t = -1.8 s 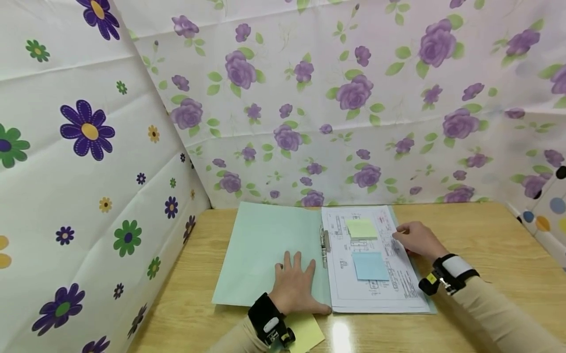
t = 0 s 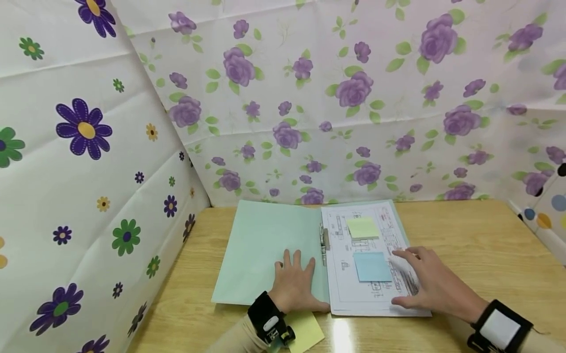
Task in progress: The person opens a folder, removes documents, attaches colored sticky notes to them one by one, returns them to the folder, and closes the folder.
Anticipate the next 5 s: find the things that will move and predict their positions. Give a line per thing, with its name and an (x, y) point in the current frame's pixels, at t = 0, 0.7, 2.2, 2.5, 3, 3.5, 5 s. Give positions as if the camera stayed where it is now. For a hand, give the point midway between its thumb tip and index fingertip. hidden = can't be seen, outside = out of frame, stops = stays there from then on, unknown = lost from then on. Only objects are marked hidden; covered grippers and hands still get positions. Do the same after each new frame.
left hand: (317, 279) (318, 280) (318, 280) (318, 279) (331, 289) (331, 297) (331, 299)
right hand: (384, 274) (387, 295) (396, 246) (397, 245) (396, 238) (362, 223) (314, 226)

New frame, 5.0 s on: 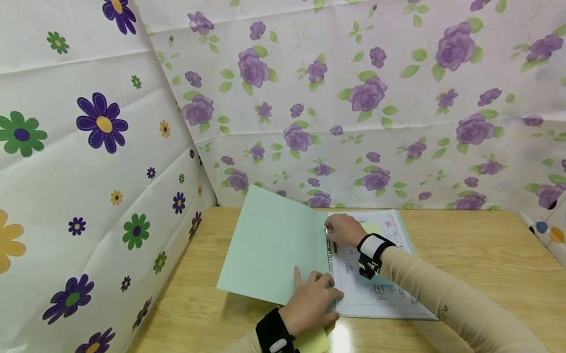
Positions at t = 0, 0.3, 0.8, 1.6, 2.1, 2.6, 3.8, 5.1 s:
right hand: (321, 229) (322, 224) (320, 233) (323, 262) (325, 273) stops

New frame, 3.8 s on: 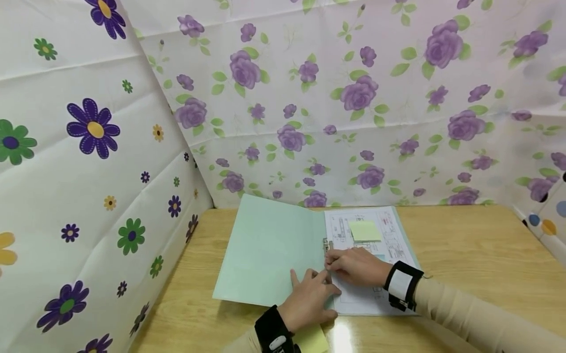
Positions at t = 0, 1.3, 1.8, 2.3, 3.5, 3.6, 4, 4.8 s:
left hand: (335, 301) (335, 301) (334, 300) (334, 301) (333, 298) (330, 293) (310, 262) (236, 228)
right hand: (327, 271) (326, 272) (324, 273) (325, 265) (378, 276) stops

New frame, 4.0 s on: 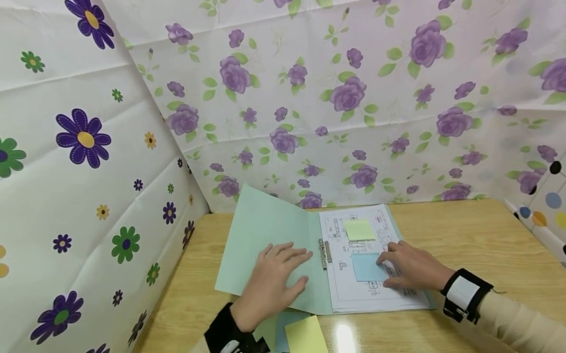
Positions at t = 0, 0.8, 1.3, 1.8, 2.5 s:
mint green folder: (276, 251) (276, 252) (277, 250) (276, 250) (307, 256)
left hand: (305, 262) (231, 231) (233, 233) (242, 217) (292, 216)

